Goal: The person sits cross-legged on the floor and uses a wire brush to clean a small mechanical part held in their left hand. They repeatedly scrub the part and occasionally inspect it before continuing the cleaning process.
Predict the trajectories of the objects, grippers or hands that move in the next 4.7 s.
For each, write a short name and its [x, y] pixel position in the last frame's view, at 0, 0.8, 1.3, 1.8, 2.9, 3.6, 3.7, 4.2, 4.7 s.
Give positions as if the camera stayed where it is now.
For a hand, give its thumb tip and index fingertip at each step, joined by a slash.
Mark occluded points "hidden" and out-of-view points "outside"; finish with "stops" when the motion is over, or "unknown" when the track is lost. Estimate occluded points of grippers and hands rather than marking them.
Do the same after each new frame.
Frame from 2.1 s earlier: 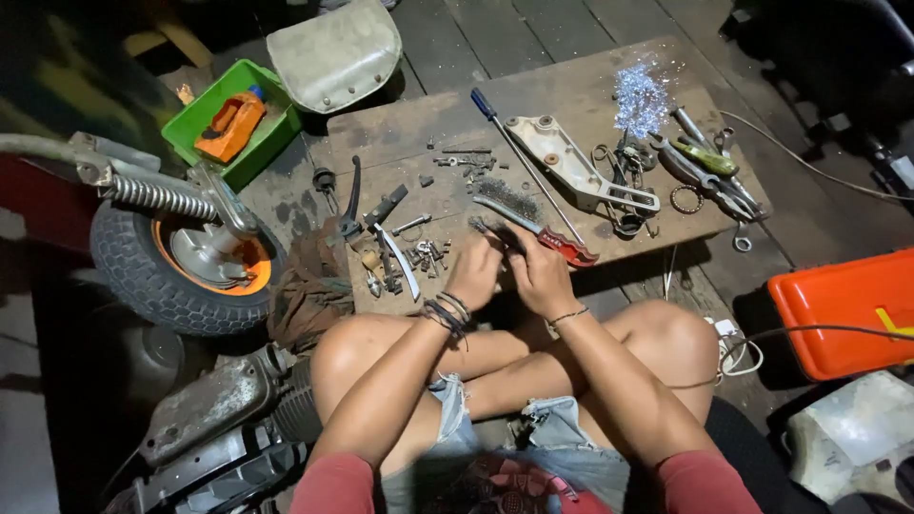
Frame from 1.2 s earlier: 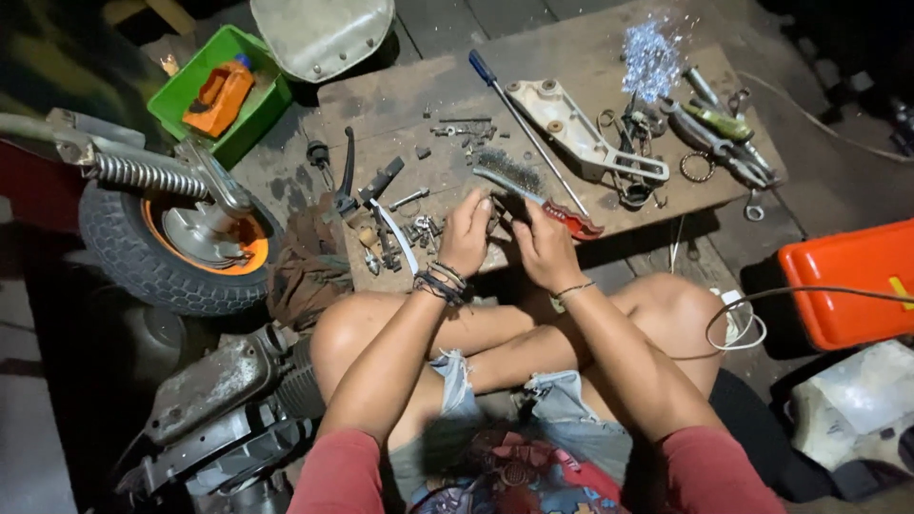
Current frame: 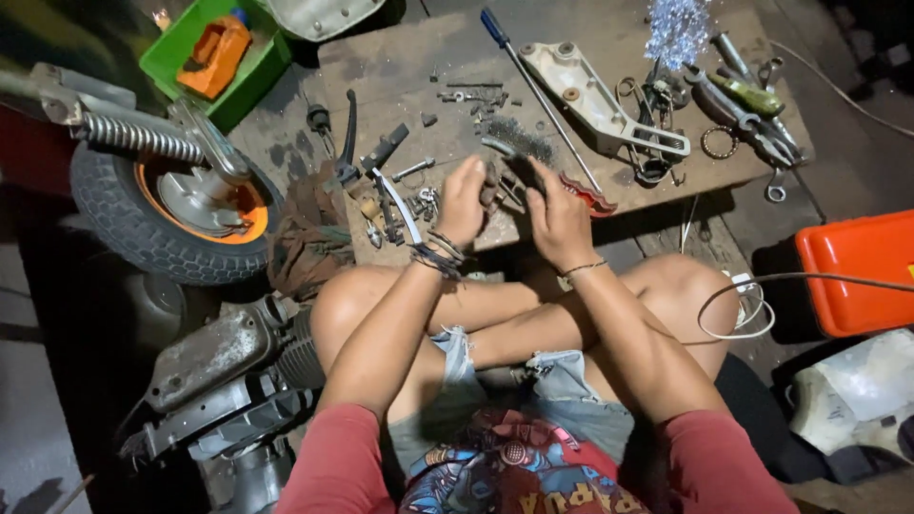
flat dark metal file: [523, 171] [524, 177] [526, 181] [531, 174] [575, 132] [550, 165] [543, 174] [532, 171] [530, 160]
small metal part: [491, 178] [493, 179] [498, 184] [489, 178] [457, 147] [465, 180] stops
left hand: [478, 169]/[481, 154] [479, 166]/[491, 186] [490, 169]/[497, 190] [477, 164]/[487, 184] [449, 148]/[459, 157] [472, 182]/[463, 193] stops
right hand: [536, 194]/[534, 165] [536, 199]/[532, 169] [536, 201]/[532, 164] [540, 195]/[535, 161] [589, 163]/[599, 123] [555, 171]/[570, 142] [557, 173]/[572, 143] [530, 202]/[549, 187] [528, 194]/[535, 171]

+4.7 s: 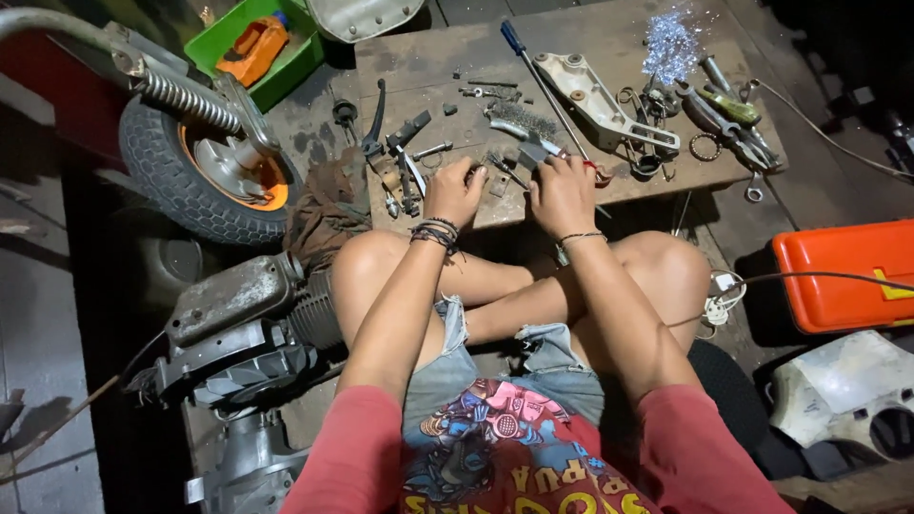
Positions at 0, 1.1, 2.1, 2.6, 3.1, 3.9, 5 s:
flat dark metal file: [534, 157] [533, 170] [538, 164] [542, 162] [552, 168] stops
small metal part: [476, 167] hidden hidden hidden [503, 188] [504, 184] [472, 167]
left hand: [483, 172]/[473, 177] [456, 153]/[455, 148] [472, 158]/[471, 177] [486, 167]/[484, 176] [506, 185]/[496, 197] [500, 187]/[488, 199] [462, 163]/[468, 183]
right hand: [531, 187]/[539, 167] [545, 168]/[531, 159] [538, 174]/[536, 162] [542, 166]/[537, 157] [506, 189]/[507, 183] [511, 185]/[507, 178] [518, 186]/[519, 177]

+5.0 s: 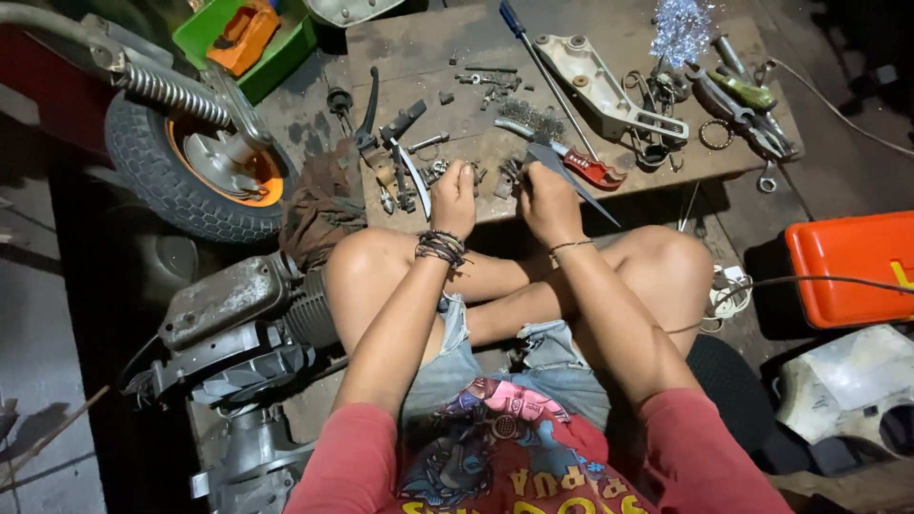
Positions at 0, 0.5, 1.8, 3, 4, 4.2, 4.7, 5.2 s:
flat dark metal file: [557, 166] [546, 162] [548, 208] [496, 154] [510, 165] [513, 167] [515, 166] [512, 176]
small metal part: [476, 171] [478, 170] [532, 215] [491, 176] [495, 167] [492, 168] [502, 178] [501, 178]
left hand: [465, 167]/[471, 187] [473, 172]/[472, 192] [524, 209]/[529, 226] [483, 169]/[488, 183] [486, 168]/[499, 173] [477, 156]/[486, 160] [488, 159]/[498, 164] [490, 156]/[499, 172]
right hand: [524, 190]/[525, 181] [558, 176]/[569, 168] [550, 226]/[554, 213] [507, 178]/[509, 162] [518, 185]/[520, 169] [521, 187]/[522, 170] [521, 183]/[523, 169] [517, 190]/[519, 197]

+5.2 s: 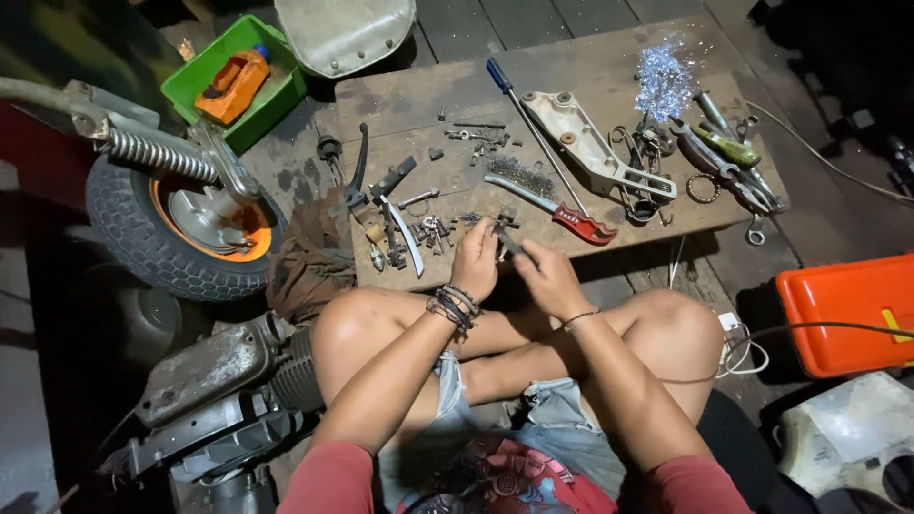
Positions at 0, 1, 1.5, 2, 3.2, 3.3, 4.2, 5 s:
left hand: [490, 228]/[499, 242] [499, 237]/[504, 236] [493, 237]/[507, 227] [498, 234]/[509, 247] [496, 236]/[503, 249] [498, 236]/[503, 248] [503, 239]/[512, 259] [506, 241]/[507, 258]
right hand: [518, 258]/[519, 263] [523, 256]/[525, 257] [518, 255]/[524, 240] [519, 255]/[527, 247] [528, 249]/[531, 253] stops

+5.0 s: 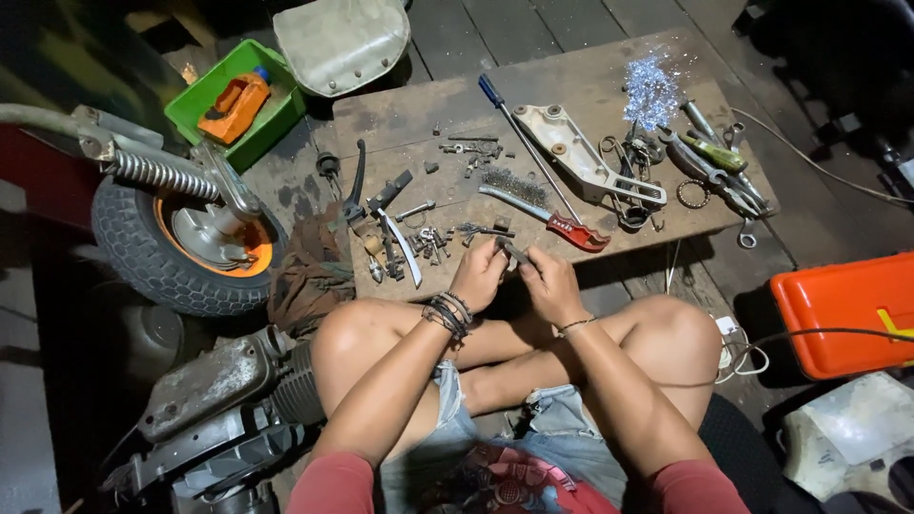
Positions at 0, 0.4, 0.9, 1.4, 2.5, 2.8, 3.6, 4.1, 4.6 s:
right hand: [521, 263]/[526, 268] [524, 264]/[528, 270] [527, 265]/[527, 269] [518, 270]/[519, 266] [513, 286]/[524, 272] [526, 278]/[533, 268] [520, 289]/[526, 271] [528, 274]/[531, 265] [532, 272]/[533, 266]

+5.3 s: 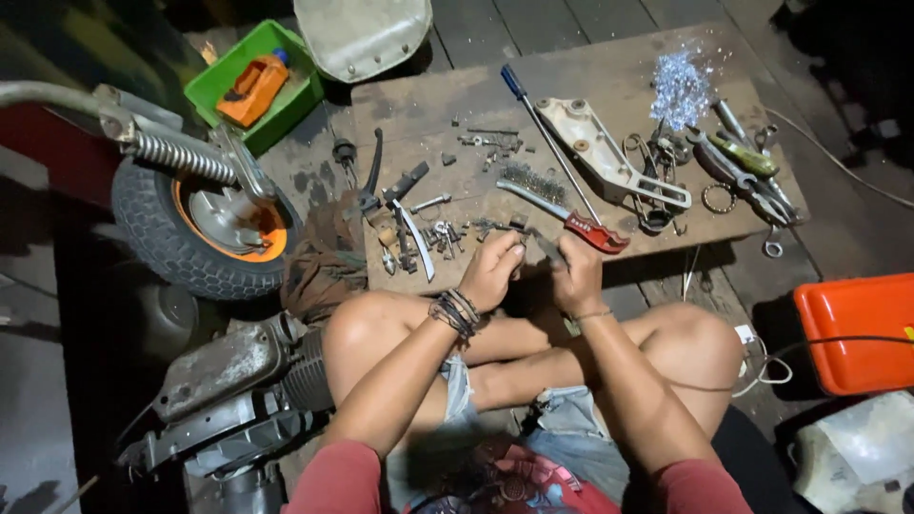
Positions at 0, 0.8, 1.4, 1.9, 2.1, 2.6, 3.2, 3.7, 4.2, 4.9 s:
flat dark metal file: [547, 248] [555, 252] [546, 242] [540, 254] [539, 236] [535, 257] [544, 248] [534, 244] [540, 227] [535, 189]
small metal part: [521, 248] [513, 248] [516, 245] [517, 244] [507, 242] [517, 247] [517, 243] [522, 247] [518, 229] [501, 192]
left hand: [517, 247]/[517, 266] [508, 239]/[510, 259] [514, 244]/[510, 261] [510, 238]/[510, 259] [503, 235]/[503, 261] [511, 245]/[513, 254] [511, 235]/[521, 248] [517, 240]/[521, 252] [512, 230]/[512, 252] [494, 189]/[510, 209]
right hand: [554, 266]/[554, 256] [555, 268]/[555, 254] [549, 261]/[554, 250] [540, 272]/[545, 260] [543, 252]/[553, 251] [533, 281]/[541, 260] [549, 266]/[548, 255] [538, 257]/[536, 252] [549, 237]/[547, 244] [544, 207]/[567, 200]

